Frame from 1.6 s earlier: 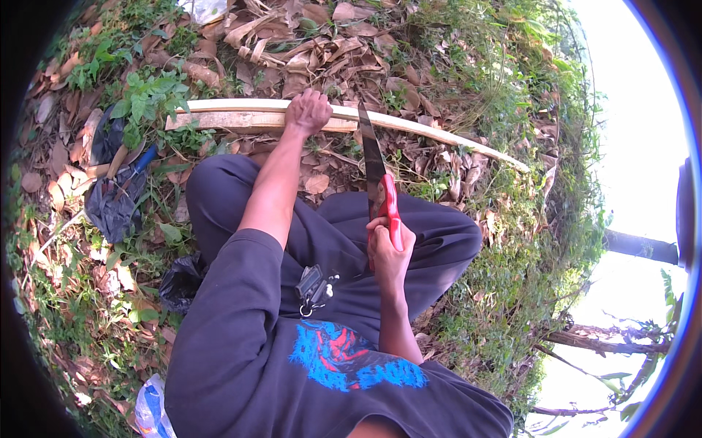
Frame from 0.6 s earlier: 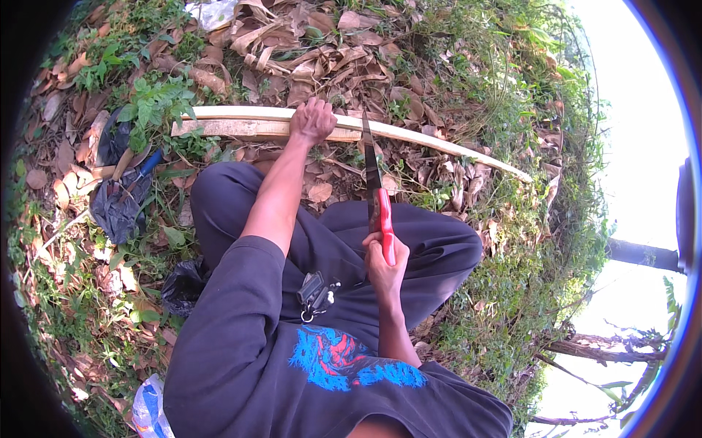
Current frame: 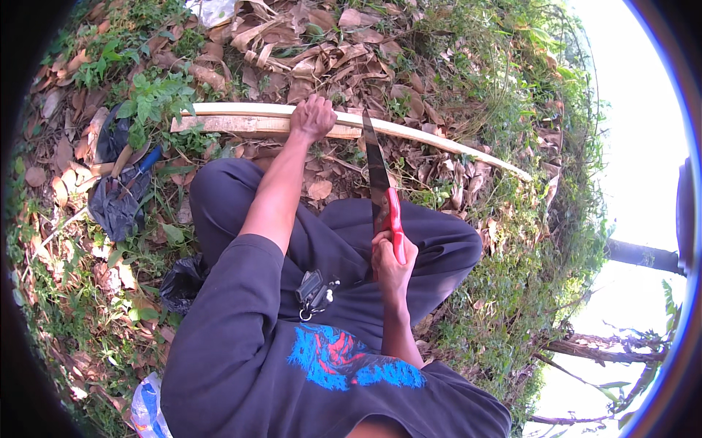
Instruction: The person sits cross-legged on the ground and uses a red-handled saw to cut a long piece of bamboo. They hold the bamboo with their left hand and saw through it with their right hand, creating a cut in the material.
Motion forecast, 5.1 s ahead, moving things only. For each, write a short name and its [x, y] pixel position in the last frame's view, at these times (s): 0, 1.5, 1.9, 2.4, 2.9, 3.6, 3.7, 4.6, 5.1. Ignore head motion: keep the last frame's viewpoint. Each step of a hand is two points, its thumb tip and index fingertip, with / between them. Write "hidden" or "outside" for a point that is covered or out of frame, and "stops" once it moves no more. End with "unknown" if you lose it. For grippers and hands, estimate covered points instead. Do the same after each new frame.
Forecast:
red-handled hand saw: [384, 189] [373, 171] [371, 159] [375, 155] [374, 171] [372, 180] [370, 181] [387, 180] [377, 166]
left hand: [332, 110]/[324, 111] [329, 110]/[323, 110] [331, 110]/[323, 110] [329, 110]/[323, 109] [328, 110]/[322, 110] [328, 109]/[321, 111] [327, 108]/[319, 110] [319, 101]/[302, 97] [334, 115]/[315, 105]
right hand: [382, 239]/[374, 242] [362, 220]/[355, 223] [358, 202]/[353, 204] [365, 198]/[361, 201] [366, 218]/[360, 222] [359, 230]/[353, 233] [355, 231]/[348, 233] [363, 210]/[363, 219] [366, 200]/[365, 208]

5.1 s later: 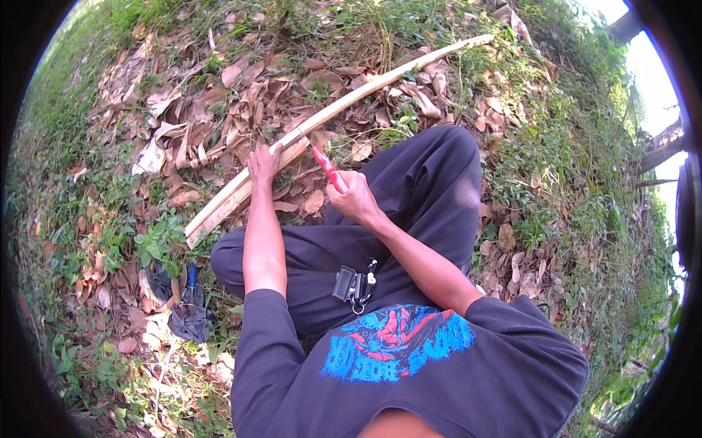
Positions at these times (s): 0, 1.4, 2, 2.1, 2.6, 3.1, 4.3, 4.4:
red-handled hand saw: [317, 154] [321, 151] [326, 169] [325, 170] [325, 175] [328, 178] [319, 174] [322, 175]
right hand: [333, 184]/[340, 190] [341, 178]/[343, 183] [346, 201]/[346, 207] [347, 203]/[348, 208] [346, 211]/[348, 214] [344, 213]/[347, 216] [331, 214]/[335, 218] [332, 214]/[336, 218]

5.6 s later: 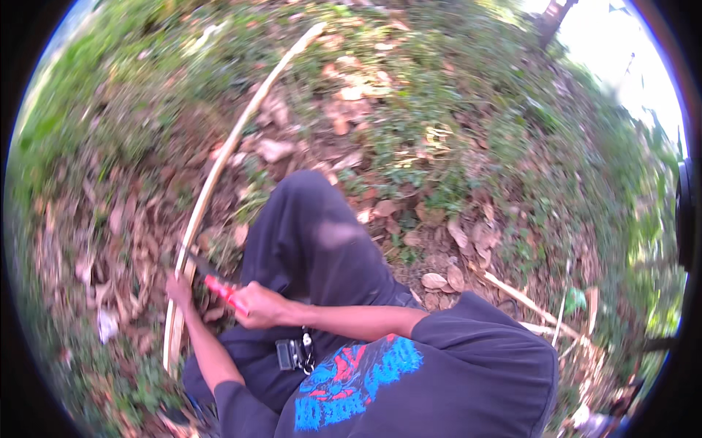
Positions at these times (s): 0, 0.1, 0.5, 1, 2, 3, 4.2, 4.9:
left hand: [177, 271]/[172, 271] [180, 271]/[175, 273] [189, 266]/[183, 268] [188, 264]/[182, 267] [189, 263]/[182, 266] [189, 262]/[184, 266] stops
right hand: [239, 311]/[244, 310] [244, 313]/[250, 312] [259, 298]/[261, 303] [243, 292]/[247, 297] [246, 303]/[253, 305] [253, 304]/[256, 309] [251, 289]/[254, 293] [246, 297]/[251, 297]

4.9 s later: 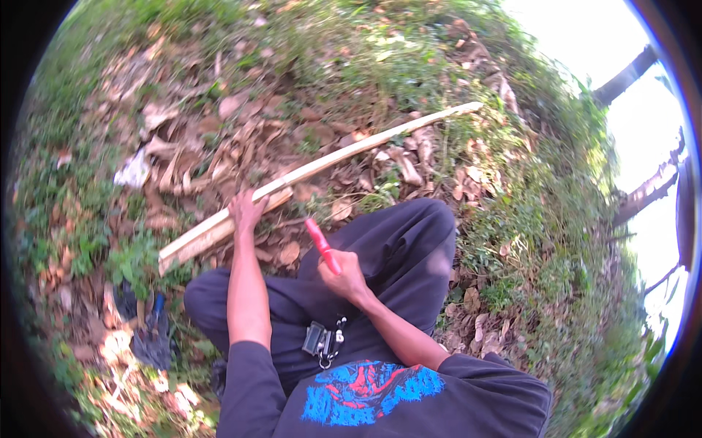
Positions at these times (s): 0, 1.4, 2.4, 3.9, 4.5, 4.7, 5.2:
red-handled hand saw: [309, 223] [307, 209] [300, 208] [298, 203] [302, 206] [317, 232] [316, 229]
right hand: [325, 259]/[327, 262] [316, 246]/[322, 251] [312, 245]/[318, 250] [310, 238]/[316, 243] [314, 245]/[321, 250] [329, 271]/[331, 274] [330, 267]/[330, 272]

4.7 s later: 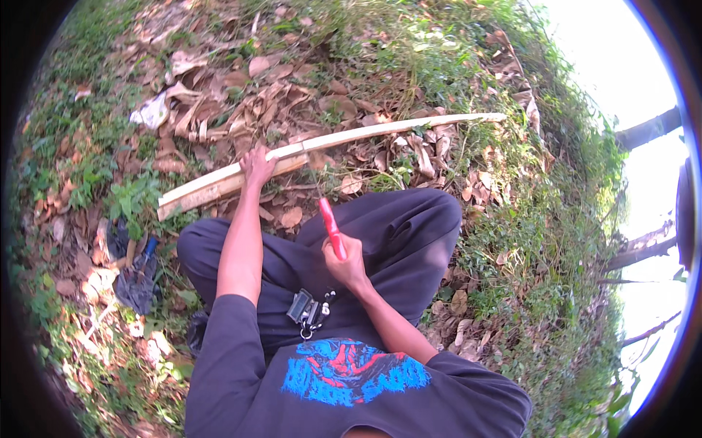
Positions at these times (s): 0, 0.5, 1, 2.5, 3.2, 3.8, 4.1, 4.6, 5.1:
red-handled hand saw: [322, 200] [321, 197] [320, 192] [316, 178] [312, 177] [312, 166] [322, 194] [327, 197] [324, 191]
right hand: [327, 241]/[328, 245] [328, 238]/[328, 242] [327, 231]/[323, 236] [327, 218]/[323, 224] [318, 215]/[320, 219] [324, 207]/[320, 214] [332, 235]/[329, 242] [337, 238]/[333, 246] [336, 228]/[331, 234]

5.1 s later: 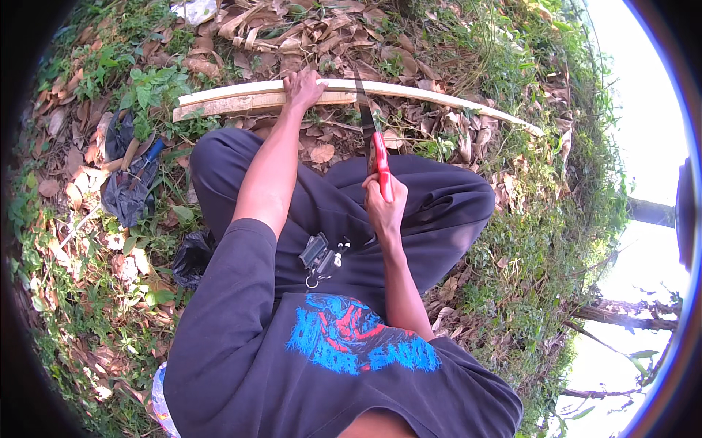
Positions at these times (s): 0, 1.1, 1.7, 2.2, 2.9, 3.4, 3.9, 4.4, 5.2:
red-handled hand saw: [373, 137] [373, 116] [366, 122] [362, 123] [367, 125] [372, 134] [396, 133] [418, 108] [414, 121]
left hand: [327, 84]/[317, 79] [332, 84]/[319, 78] [326, 90]/[312, 81] [323, 89]/[311, 80] [325, 90]/[314, 80] [325, 89]/[314, 79] [330, 88]/[316, 80] [321, 96]/[311, 94] [333, 97]/[318, 94]
right hand: [373, 179]/[366, 184] [370, 157]/[363, 161] [357, 163]/[355, 166] [353, 163]/[354, 171] [358, 163]/[356, 168] [364, 181]/[359, 185] [389, 182]/[381, 184] [428, 155]/[418, 155] [424, 166]/[415, 165]

